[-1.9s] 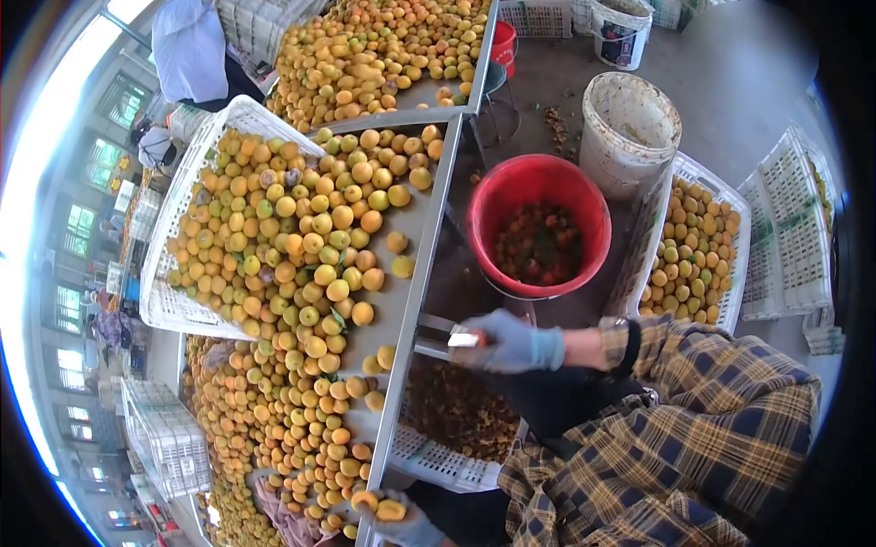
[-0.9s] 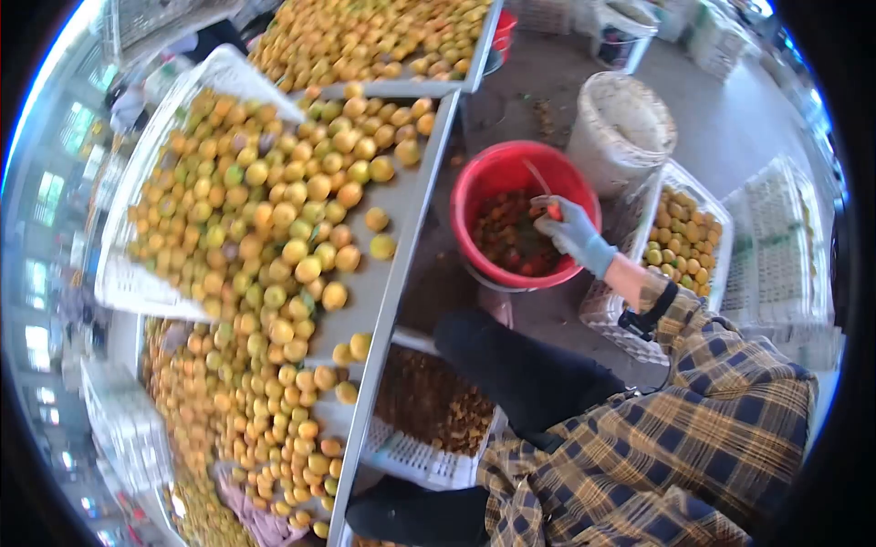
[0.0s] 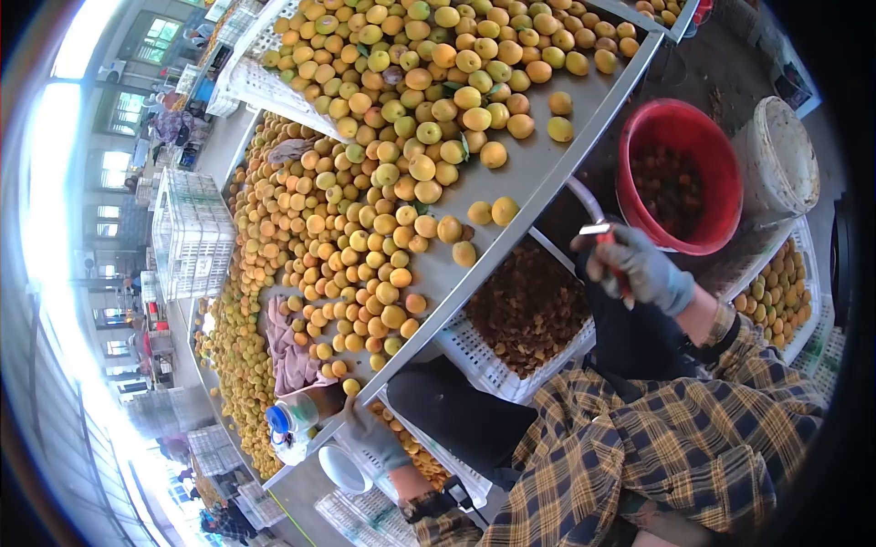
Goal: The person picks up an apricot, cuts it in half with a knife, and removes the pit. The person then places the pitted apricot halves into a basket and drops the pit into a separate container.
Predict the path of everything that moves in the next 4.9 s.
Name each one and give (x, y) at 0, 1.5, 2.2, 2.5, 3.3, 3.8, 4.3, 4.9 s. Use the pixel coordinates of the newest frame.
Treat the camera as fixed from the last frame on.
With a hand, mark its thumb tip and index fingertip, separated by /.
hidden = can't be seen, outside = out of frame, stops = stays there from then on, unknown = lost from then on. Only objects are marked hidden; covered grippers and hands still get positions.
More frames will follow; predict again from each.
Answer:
red-handled curved knife: (600, 230) (570, 320) (565, 311) (559, 303) (543, 306) (541, 334) (536, 314) (545, 325)
yellow apricot: hidden (533, 307) (544, 320) (540, 312) (503, 317) (508, 318) (516, 310) (512, 307)
left hand: (358, 407)/(351, 402) (536, 325)/(513, 287) (552, 335)/(542, 298) (545, 316)/(537, 292) (486, 321)/(499, 299) (489, 328)/(506, 299) (507, 312)/(512, 287) (495, 306)/(517, 293)
right hand: (601, 243)/(584, 243) (573, 335)/(575, 330) (570, 327)/(570, 328) (559, 315)/(557, 319) (543, 320)/(546, 316) (541, 348)/(546, 340) (536, 326)/(539, 324) (543, 337)/(553, 332)

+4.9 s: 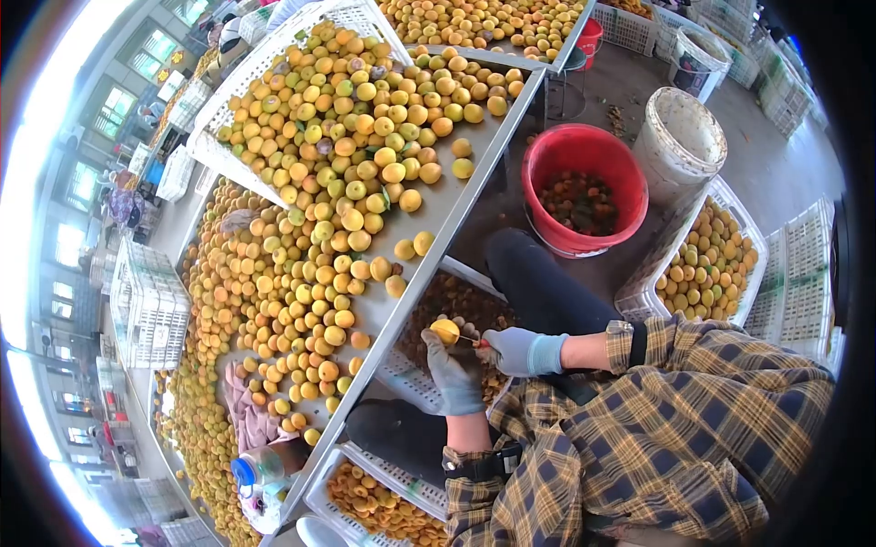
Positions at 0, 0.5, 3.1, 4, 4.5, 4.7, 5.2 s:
red-handled curved knife: (479, 343) (482, 337) (472, 302) (477, 300) (483, 267) (472, 276) (456, 358)
yellow apricot: (443, 331) (449, 331) (453, 342) (489, 361) (488, 369) (490, 371) (460, 367)
left hand: (427, 332)/(447, 318) (434, 337)/(457, 328) (428, 365)/(448, 342) (490, 350)/(483, 339) (457, 352)/(494, 356) (458, 348)/(494, 358) (435, 352)/(458, 343)
right hand: (478, 354)/(490, 349) (480, 350)/(493, 348) (466, 316)/(457, 326) (452, 310)/(451, 323) (462, 276)/(467, 295) (452, 287)/(460, 307) (464, 369)/(452, 348)

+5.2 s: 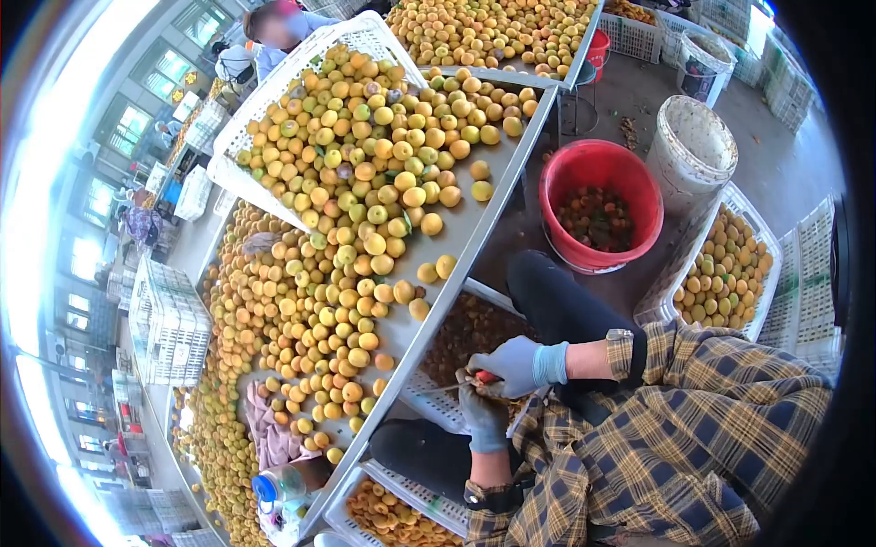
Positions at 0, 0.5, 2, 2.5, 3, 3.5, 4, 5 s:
red-handled curved knife: (478, 379) (492, 375) (504, 307) (509, 300) (507, 302) (504, 307) (499, 320) (570, 286)
yellow apricot: (482, 387) (384, 496) hidden hidden hidden hidden hidden hidden
yellow apricot: (419, 309) (419, 309) hidden hidden (406, 304) (409, 319) (440, 339) (528, 279)
yellow-orange apricot: (404, 291) (404, 291) hidden (408, 291) (403, 305) (397, 320) (392, 334) (392, 334)
left hand: (457, 373)/(480, 364) (366, 486)/(369, 466) (412, 290)/(410, 284) (414, 290)/(407, 274) (421, 310)/(420, 302) (413, 320)/(399, 307) (417, 337)/(433, 329) (510, 282)/(524, 266)
right hand: (485, 389)/(474, 369) (498, 393)/(492, 384) (501, 323)/(494, 329) (505, 312)/(498, 319) (503, 316)/(496, 321) (499, 321)/(493, 325) (496, 339)/(492, 327) (573, 299)/(578, 288)

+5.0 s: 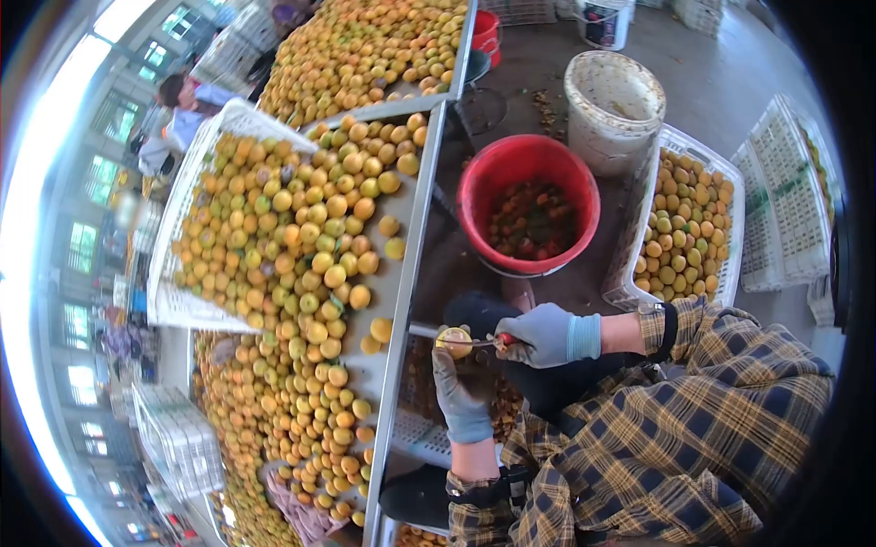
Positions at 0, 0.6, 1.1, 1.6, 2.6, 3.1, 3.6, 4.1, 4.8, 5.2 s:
red-handled curved knife: (497, 341) (539, 282) (549, 256) (558, 235) (568, 248) (568, 247) (571, 222) (572, 245) (577, 226) (497, 331)
yellow apricot: (454, 342) (507, 273) (530, 236) (566, 223) (547, 234) (551, 244) (555, 231) (554, 243) (544, 244) (457, 334)
left hand: (433, 357)/(448, 329) (505, 281)/(502, 265) (532, 240)/(525, 233) (568, 228)/(551, 213) (533, 237)/(543, 229) (534, 244)/(551, 235) (551, 236)/(552, 221) (550, 247)/(550, 236) (548, 254)/(535, 232) (460, 346)/(445, 321)
right hand: (502, 354)/(507, 338) (547, 294)/(551, 285) (560, 268)/(559, 253) (565, 249)/(568, 244) (586, 257)/(576, 239) (582, 256)/(569, 235) (577, 230)/(581, 229) (588, 255)/(578, 242) (578, 236)/(582, 241) (502, 345)/(509, 346)

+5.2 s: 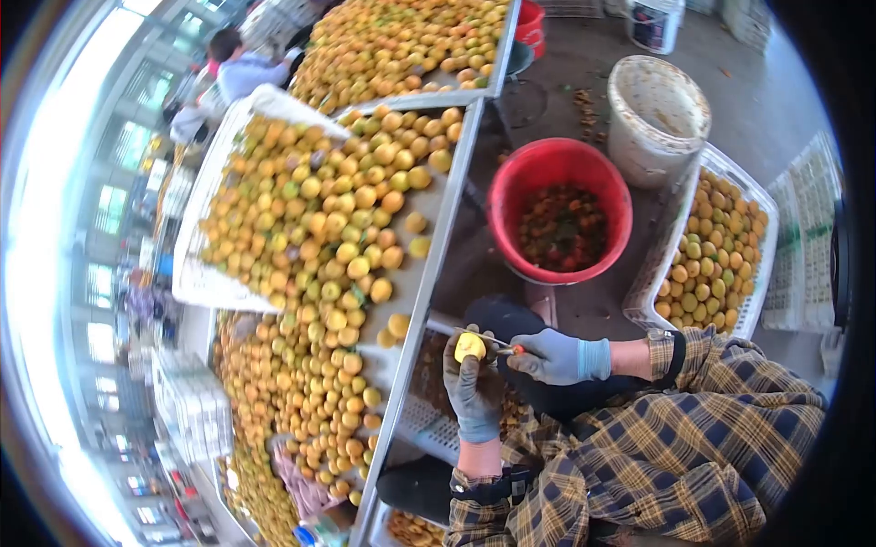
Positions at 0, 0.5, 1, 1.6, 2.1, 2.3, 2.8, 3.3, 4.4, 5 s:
red-handled curved knife: (509, 349) (463, 423) (452, 427) (457, 425) (461, 424) (461, 419) (460, 422) (461, 419) (438, 429) (442, 423)
yellow apricot: (469, 347) (423, 431) (429, 434) (432, 433) (433, 430) (439, 426) (443, 425) (439, 429) (431, 432) (448, 433)
left hand: (471, 360)/(460, 332) (424, 440)/(416, 416) (425, 442)/(427, 422) (418, 441)/(438, 421) (419, 436)/(437, 419) (424, 432)/(441, 414) (429, 429)/(440, 411) (423, 434)/(439, 416) (419, 436)/(427, 425) (435, 433)/(444, 418)
right hand: (511, 364)/(519, 364) (470, 435)/(472, 425) (454, 439)/(464, 430) (461, 438)/(472, 431) (465, 435)/(479, 425) (460, 432)/(473, 424) (458, 436)/(472, 429) (460, 433)/(469, 428) (447, 451)/(438, 424) (447, 435)/(440, 416)

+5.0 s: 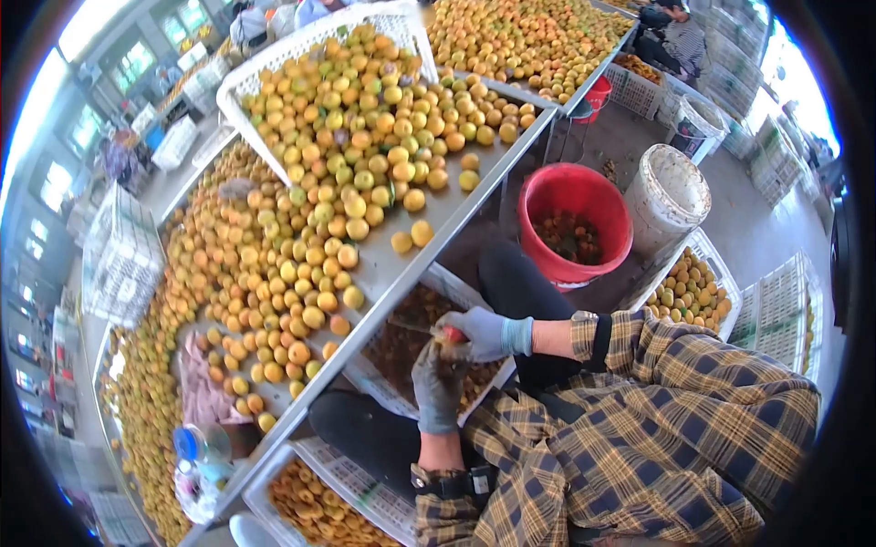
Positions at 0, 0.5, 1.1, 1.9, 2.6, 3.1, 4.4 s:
red-handled curved knife: (443, 334) (437, 344) (429, 285) (474, 289) (463, 304) (436, 303) (454, 336)
yellow apricot: (443, 350) (423, 357) (450, 358) (457, 347) (456, 352) (458, 356) (431, 357)
left hand: (430, 345)/(444, 333) (402, 352)/(415, 330) (420, 343)/(452, 323) (462, 345)/(464, 325) (473, 352)/(446, 329) (471, 360)/(455, 339) (413, 352)/(425, 325)
right hand: (446, 349)/(442, 328) (429, 356)/(420, 338) (425, 307)/(419, 311) (451, 305)/(449, 318) (434, 313)/(434, 321) (419, 321)/(418, 326) (452, 351)/(466, 352)

